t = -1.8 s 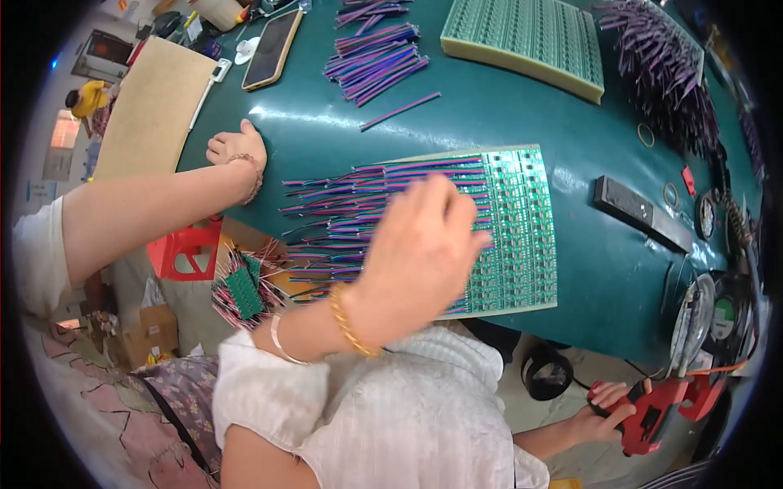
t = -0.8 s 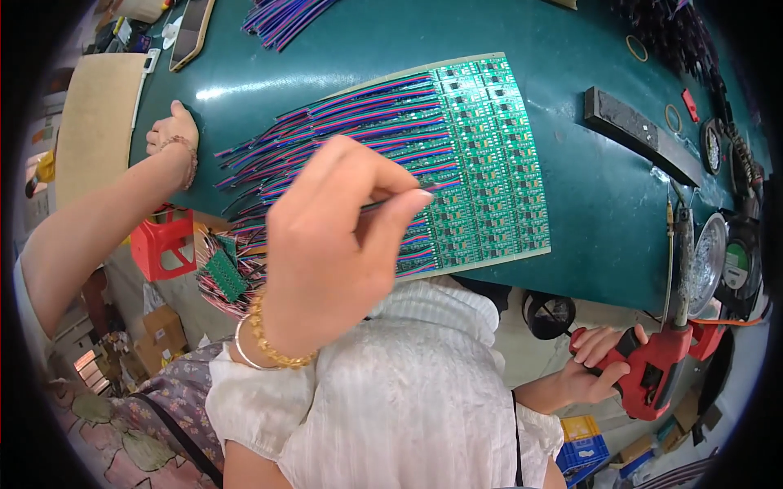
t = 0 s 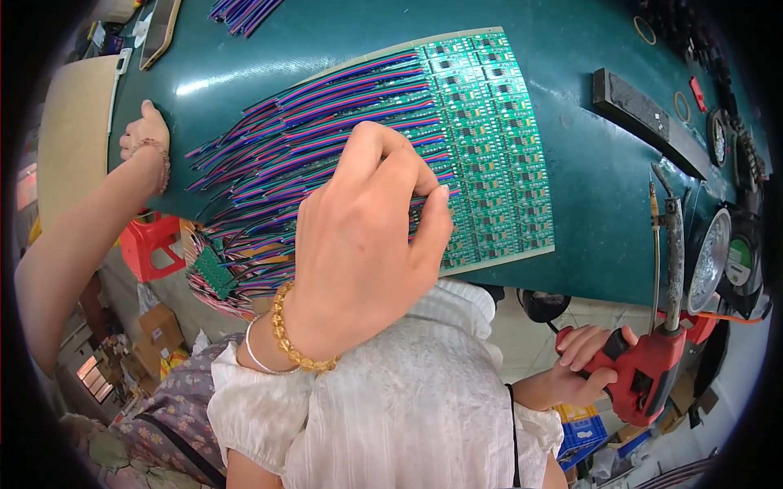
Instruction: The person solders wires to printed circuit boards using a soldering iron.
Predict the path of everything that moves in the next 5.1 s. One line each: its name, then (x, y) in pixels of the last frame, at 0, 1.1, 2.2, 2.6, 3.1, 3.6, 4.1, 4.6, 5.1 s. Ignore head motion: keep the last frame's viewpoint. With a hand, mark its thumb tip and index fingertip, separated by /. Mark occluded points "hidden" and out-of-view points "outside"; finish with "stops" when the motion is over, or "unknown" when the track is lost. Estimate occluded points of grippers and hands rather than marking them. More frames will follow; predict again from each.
red soldering gun: (662, 342) (588, 345) (575, 351) (570, 343) (578, 353) (571, 350) (600, 328) (602, 315) (606, 330)
multicolored ribbon wire: (426, 198) (415, 189) (416, 191) (418, 187) (420, 189) (423, 191) (363, 213) stops
multicolored ribbon wire: hidden hidden hidden hidden hidden hidden hidden outside (291, 26)
left hand: (421, 191)/(416, 193) (414, 197)/(410, 199) (410, 198)/(406, 200) (411, 198)/(403, 199) (410, 198)/(403, 199) (410, 198)/(402, 200) (293, 114)/(270, 110) (287, 4)/outside (282, 40)/(275, 44)
right hand: (610, 388)/(631, 318) (545, 418)/(545, 338) (517, 375)/(523, 384) (525, 368)/(524, 381) (545, 375)/(535, 390) (527, 368)/(518, 376) (568, 392)/(557, 342) (572, 378)/(578, 312) (565, 396)/(575, 317)

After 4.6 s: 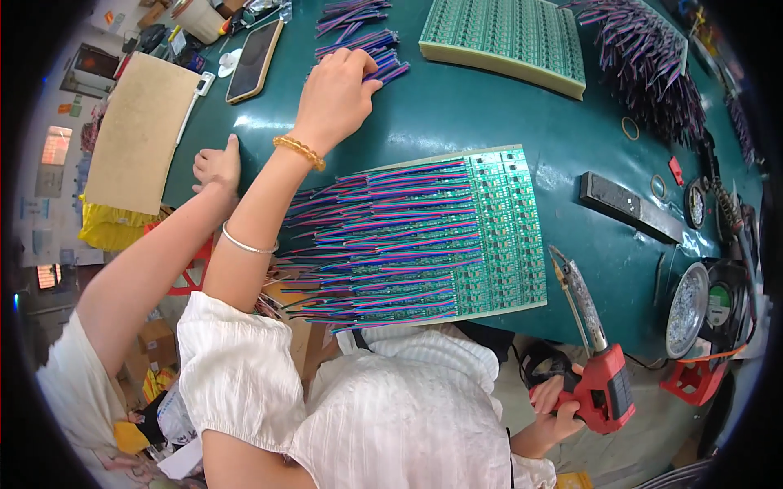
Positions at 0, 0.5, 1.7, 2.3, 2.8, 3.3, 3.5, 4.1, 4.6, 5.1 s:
red soldering gun: (601, 359) (604, 369) (579, 400) (570, 410) (578, 396) (581, 399) (579, 402) (583, 409) (577, 398) (581, 394)
multicolored ribbon wire: (377, 73) (402, 116) (477, 273) stops
left hand: (375, 82)/(368, 73) (393, 125)/(387, 126) (463, 270)/(464, 270) stops
right hand: (576, 410)/(581, 360) (571, 421)/(579, 362) (527, 416)/(525, 428) (517, 441)/(528, 430) (548, 415)/(541, 423) (537, 418)/(536, 430) (531, 421)/(532, 430) (530, 431)/(532, 433) (535, 414)/(537, 423) (561, 422)/(551, 415)

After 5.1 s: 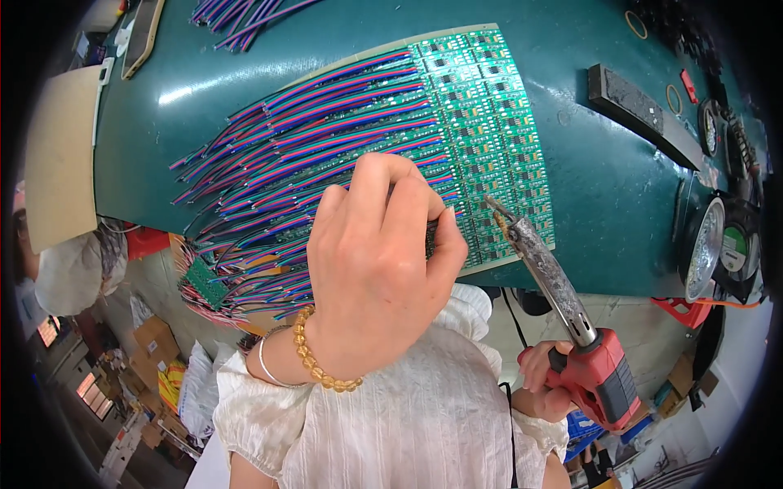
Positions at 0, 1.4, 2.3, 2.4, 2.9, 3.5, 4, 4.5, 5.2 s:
red soldering gun: (590, 348) (582, 319) (608, 302) (604, 306) (621, 324) (598, 354) (577, 351) (585, 370) (582, 364)
multicolored ribbon wire: (443, 210) (384, 240) stops
multicolored ribbon wire: (267, 21) (267, 21) (267, 21) (278, 15) (414, 286) (438, 238) stops
left hand: (427, 214)/(427, 214) (411, 181)/(412, 183) (287, 35)/(276, 11) (275, 13)/outside (381, 266)/(382, 261) (429, 235)/(426, 236) (429, 237)/(428, 236) (428, 238)/(427, 238) (426, 240)/(422, 238)
right hand: (569, 385)/(555, 371) (535, 376)/(529, 369) (583, 373)/(581, 305) (580, 374)/(582, 305) (580, 404)/(578, 316) (561, 420)/(560, 346) (534, 387)/(532, 384) (527, 400)/(535, 395) (525, 403)/(533, 391)

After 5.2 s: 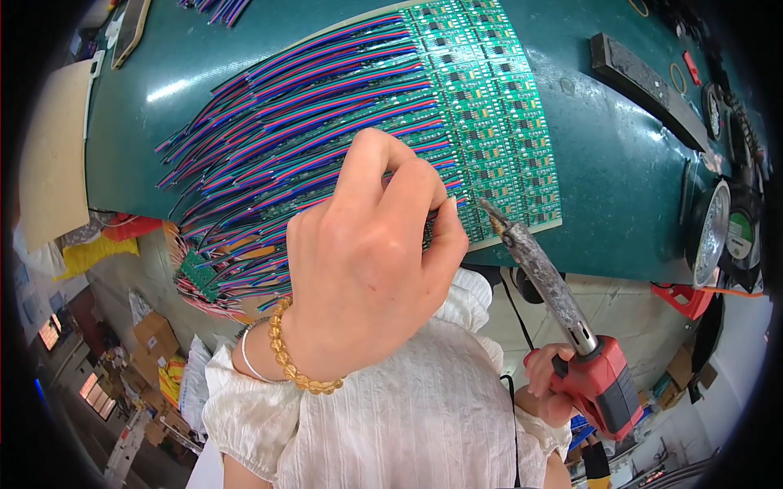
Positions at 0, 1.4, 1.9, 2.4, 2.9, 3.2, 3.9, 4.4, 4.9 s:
red soldering gun: (590, 355) (588, 356) (636, 363) (698, 389) (588, 342) (585, 338) (589, 342) (637, 330) (636, 317)
multicolored ribbon wire: (442, 207) (442, 208) (452, 204) (414, 197) (444, 205) (447, 204) (441, 207) (391, 224) (391, 224)
left hand: (425, 211)/(421, 206) (424, 205)/(420, 206) (442, 204)/(433, 204) (417, 207)/(405, 208) (429, 213)/(421, 214) (430, 212)/(422, 214) (431, 205)/(425, 210) (302, 15)/(281, 11) outside
right hand: (530, 397)/(538, 384) (536, 379)/(533, 381) (579, 416)/(600, 335) (658, 396)/(677, 355) (561, 375)/(557, 363) (535, 387)/(536, 380) (538, 375)/(539, 381) (599, 388)/(604, 320) (596, 379)/(602, 306)

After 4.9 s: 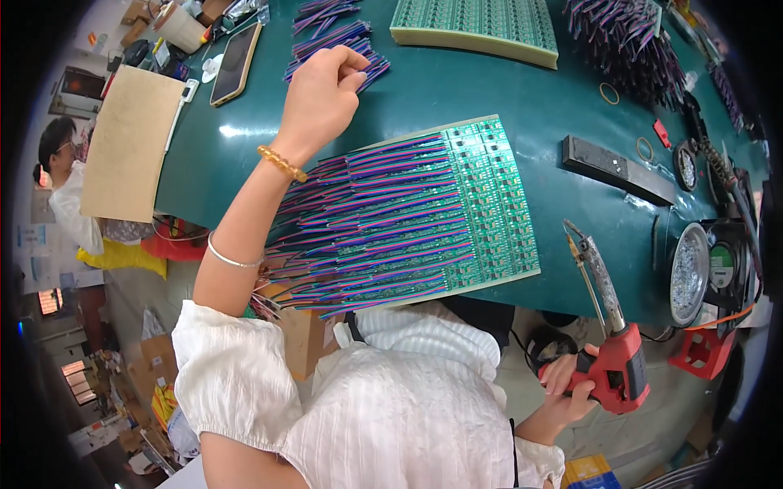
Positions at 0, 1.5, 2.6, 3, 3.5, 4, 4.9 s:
red soldering gun: (618, 339) (578, 387) (586, 409) (581, 395) (581, 389) (581, 394) (576, 383)
multicolored ribbon wire: (365, 70) (467, 268) stops
left hand: (361, 74)/(363, 66) (460, 266)/(459, 268) (457, 269)/(455, 269) (459, 269)/(457, 268) stops
right hand: (588, 392)/(590, 338) (532, 416)/(532, 418) (527, 436)/(541, 422) (527, 424)/(533, 423) (529, 439)/(544, 387) (527, 420)/(535, 419) (539, 416)/(537, 415)

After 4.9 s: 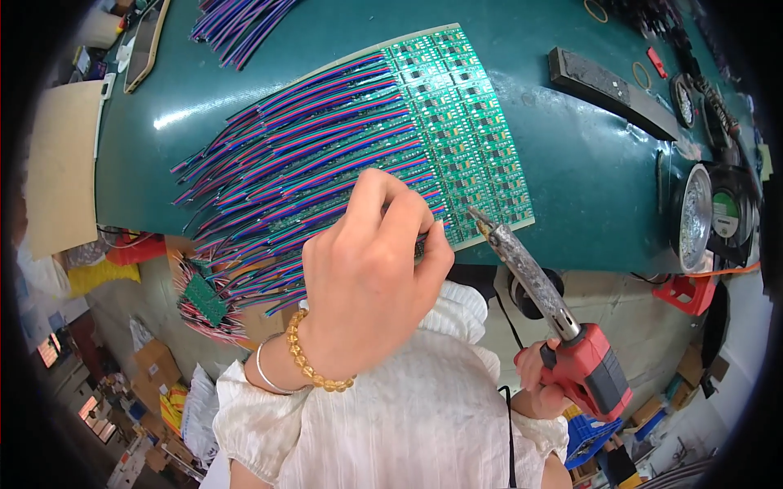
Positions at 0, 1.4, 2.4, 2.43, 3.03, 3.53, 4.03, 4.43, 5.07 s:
red soldering gun: (575, 341) (681, 333) (548, 267) (552, 268) (613, 327) (597, 350) (591, 364) (584, 359) (569, 355)
multicolored ribbon wire: (428, 230) (383, 264) (383, 264) (383, 264) (383, 264) (383, 264) hidden hidden hidden
multicolored ribbon wire: hidden (348, 187) (477, 309) (477, 311) (410, 249) (426, 253) (427, 247) (427, 248) (433, 242)
left hand: (422, 232)/(410, 237) (322, 196)/(320, 186) (456, 315)/(466, 308) (451, 314)/(462, 307) (411, 257)/(410, 254) (421, 248)/(419, 256) stops
right hand: (538, 382)/(536, 380) (625, 356)/(649, 330) (487, 309)/(494, 290) (490, 308)/(494, 294) (538, 362)/(545, 345) (559, 416)/(563, 330) (554, 429)/(544, 389) (539, 417)/(540, 394) (525, 399)/(525, 388)

